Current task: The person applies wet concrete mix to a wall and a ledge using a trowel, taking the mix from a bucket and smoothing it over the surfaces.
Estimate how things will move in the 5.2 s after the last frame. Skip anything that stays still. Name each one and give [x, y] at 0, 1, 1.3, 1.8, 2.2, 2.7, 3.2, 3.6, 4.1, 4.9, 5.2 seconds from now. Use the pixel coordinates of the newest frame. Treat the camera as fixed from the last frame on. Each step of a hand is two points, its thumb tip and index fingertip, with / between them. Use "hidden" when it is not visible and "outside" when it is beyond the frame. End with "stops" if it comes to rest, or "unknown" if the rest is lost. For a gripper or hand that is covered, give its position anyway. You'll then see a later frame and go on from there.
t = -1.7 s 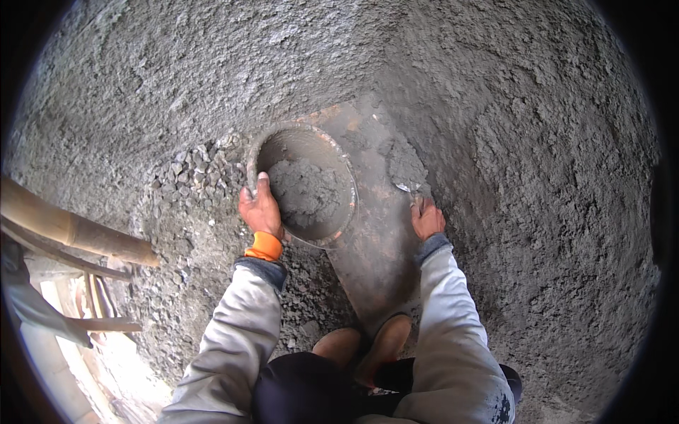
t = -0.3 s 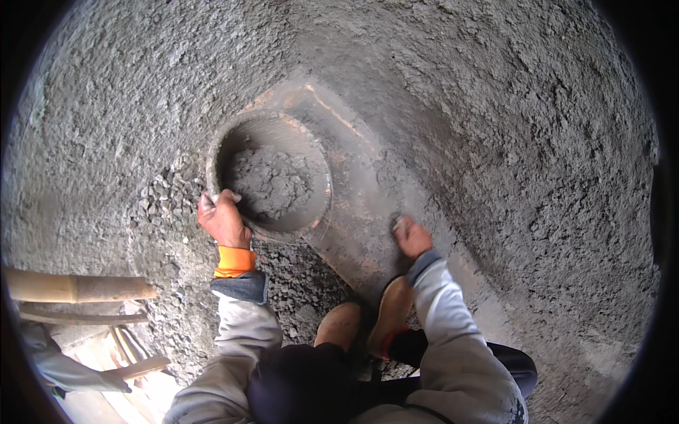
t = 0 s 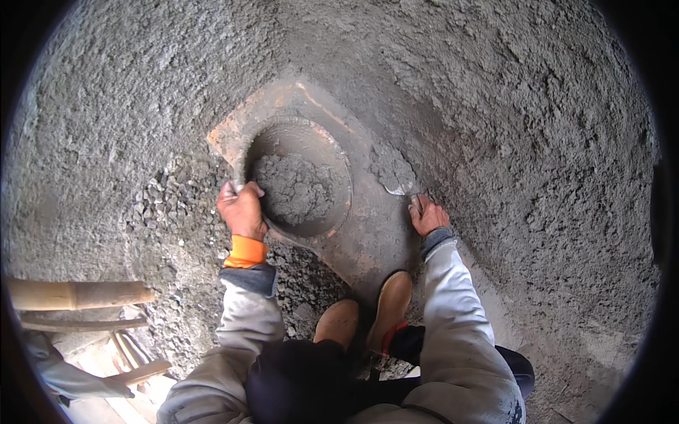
mortar-stained bucket: [294, 178] [270, 193] [269, 192] [265, 194] [276, 190] [233, 181] [239, 184] [252, 148] [408, 238] outside outside
wooden-handled trowel: [399, 180] [403, 224] [379, 254] [430, 225] [374, 213] [385, 255] [491, 376] [464, 362] [451, 405] outside outside
left hand: [252, 187]/[247, 184] [234, 216]/[225, 212] [233, 213]/[227, 210] [255, 226]/[250, 224] [275, 236]/[265, 230] [232, 229]/[232, 227] [234, 229]/[230, 221] [247, 178]/[251, 178] [388, 239]/[388, 229] outside outside
right hand: [413, 207]/[420, 198] [404, 238]/[400, 241] [396, 269]/[401, 257] [442, 245]/[449, 233] [391, 226]/[397, 209] [421, 286]/[421, 271] [492, 388]/[498, 386] [461, 383]/[463, 381] [439, 419]/[440, 417] outside outside

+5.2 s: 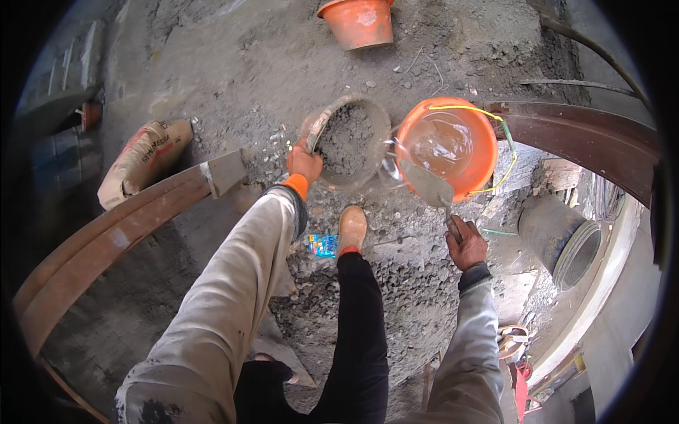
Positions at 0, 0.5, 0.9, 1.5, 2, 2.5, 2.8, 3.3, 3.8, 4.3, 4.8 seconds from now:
mortar-stained bucket: [346, 142] [339, 147] [332, 144] [327, 140] [344, 142] [348, 145] [334, 140] [333, 136] [332, 138] [329, 140] [337, 135]
wooden-handled trowel: [434, 194] [368, 154] [333, 167] [338, 146] [472, 175] [397, 145] [357, 154] [354, 137] [368, 140] [330, 151] [367, 125]
left hand: [316, 153]/[313, 135] [311, 150]/[305, 141] [294, 155]/[295, 155] [293, 151]/[288, 142] [315, 153]/[314, 144] [318, 153]/[318, 144] [311, 137]/[310, 140] [317, 128]/[311, 142] [318, 128]/[313, 137] [311, 131]/[312, 140] [324, 123]/[319, 135]
right hand: [453, 233]/[457, 214] [370, 181]/[376, 172] [330, 187]/[334, 182] [349, 172]/[348, 156] [471, 209]/[479, 204] [415, 184]/[415, 168] [355, 188]/[363, 177] [363, 163]/[361, 154] [373, 174]/[374, 170] [329, 159]/[328, 162] [381, 154]/[381, 141]

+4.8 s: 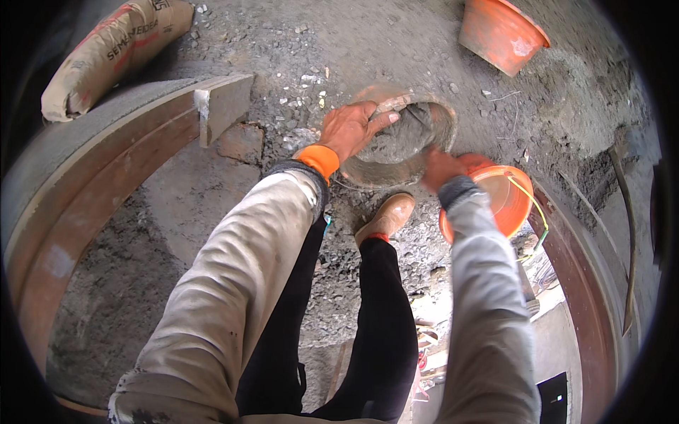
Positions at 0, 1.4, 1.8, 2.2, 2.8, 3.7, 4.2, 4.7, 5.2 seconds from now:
mortar-stained bucket: [397, 137] [408, 151] [373, 182] [388, 196] outside outside outside outside outside
wooden-handled trowel: [421, 131] [446, 164] [353, 227] [421, 223] [415, 374] outside outside outside outside
left hand: [393, 117]/[368, 117] [374, 142]/[378, 132] [327, 173]/[331, 162] [313, 216]/[320, 206] outside/[286, 399] outside outside outside outside
right hand: [422, 173]/[425, 157] [443, 227]/[456, 209] [357, 253]/[356, 237] [438, 251]/[448, 221] [438, 391]/[443, 374] outside outside outside outside

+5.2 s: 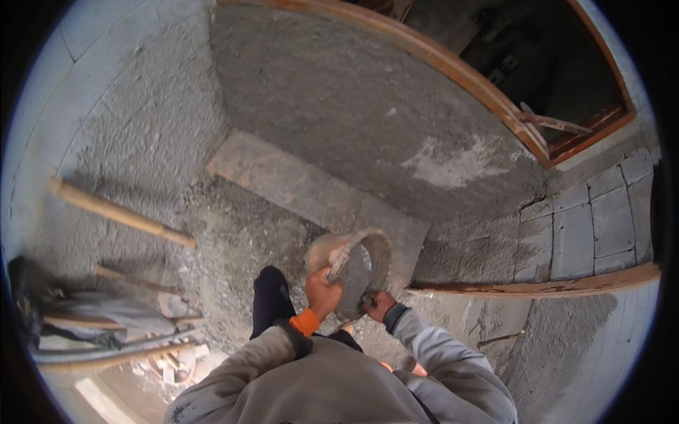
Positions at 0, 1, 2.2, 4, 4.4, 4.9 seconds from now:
mortar-stained bucket: [351, 271] [362, 218] [308, 165] [363, 170] [366, 174] [410, 207]
wooden-handled trowel: [364, 297] [366, 233] [568, 192] hidden [552, 211] [414, 215]
left hand: [339, 280]/[339, 270] [327, 216]/[331, 200] [276, 180]/[276, 171] [330, 169]/[333, 159] [329, 178]/[331, 167] [382, 204]/[384, 200]
right hand: [368, 305]/[368, 299] [361, 261]/[362, 263] [562, 212]/[565, 204] [631, 304]/[629, 322] [542, 246]/[545, 241] [398, 235]/[398, 238]

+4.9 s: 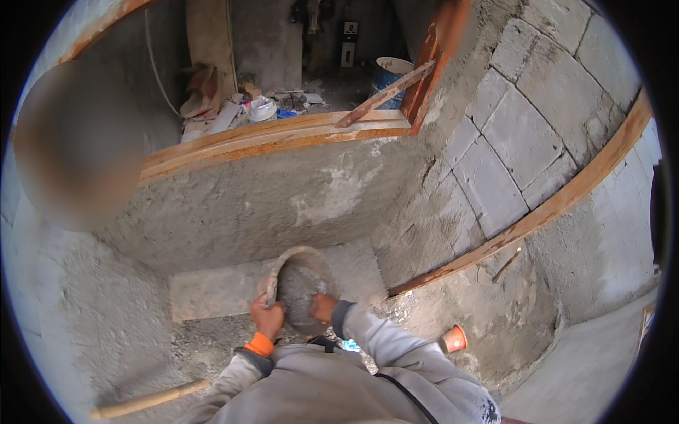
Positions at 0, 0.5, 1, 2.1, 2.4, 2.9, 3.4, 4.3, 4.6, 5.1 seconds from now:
mortar-stained bucket: [301, 288] [311, 274] [285, 287] [284, 305] [264, 316] [230, 311] [195, 294] [192, 323] [191, 310] [181, 299]
wooden-handled trowel: [313, 286] [329, 284] [536, 285] [293, 325] [275, 322] [488, 283] [607, 75] [208, 352] [188, 323] [423, 200]
left hand: [278, 306]/[278, 301] [283, 291]/[283, 285] [259, 303]/[259, 296] [263, 322]/[263, 318] [246, 330]/[243, 324] [205, 324]/[202, 320] [165, 307]/[180, 316] [176, 344]/[175, 339] [175, 331]/[172, 322] [162, 320]/[160, 310]
right hand: [310, 313]/[315, 312] [348, 310]/[341, 310] [508, 263]/[524, 267] [298, 337]/[296, 337] [294, 350]/[289, 347] [459, 340]/[461, 293] [541, 24]/[564, 53] [213, 363]/[210, 360] [216, 354]/[207, 348] [397, 279]/[418, 217]

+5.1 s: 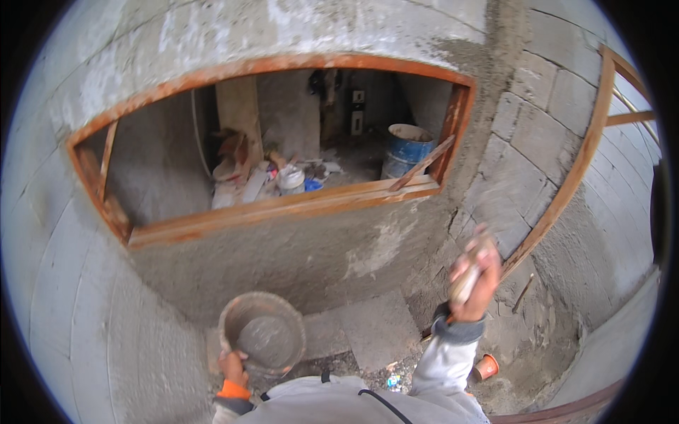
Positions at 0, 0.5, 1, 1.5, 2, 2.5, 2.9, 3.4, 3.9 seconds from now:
mortar-stained bucket: [262, 335] [234, 342] [260, 347] [260, 334] [277, 326] [237, 331] [246, 329] [293, 326] [288, 300]
wooden-handled trowel: [486, 217] [479, 61] [275, 344] [261, 348] [377, 254] [618, 142] [312, 270] [303, 360] [297, 312]
left hand: [240, 355]/[237, 346] [218, 362]/[214, 354] [240, 364]/[240, 362] [235, 349]/[234, 344] [252, 341]/[251, 333] [217, 353]/[217, 350] [226, 349]/[220, 344] [274, 324]/[273, 314] [260, 305]/[259, 295]
right hand: [483, 252]/[483, 228] [482, 87]/[482, 82] [288, 363]/[288, 363] [288, 372]/[271, 370] [400, 297]/[376, 274] [579, 101]/[590, 116] [345, 291]/[333, 274] [313, 365]/[303, 364] [322, 336]/[304, 330]

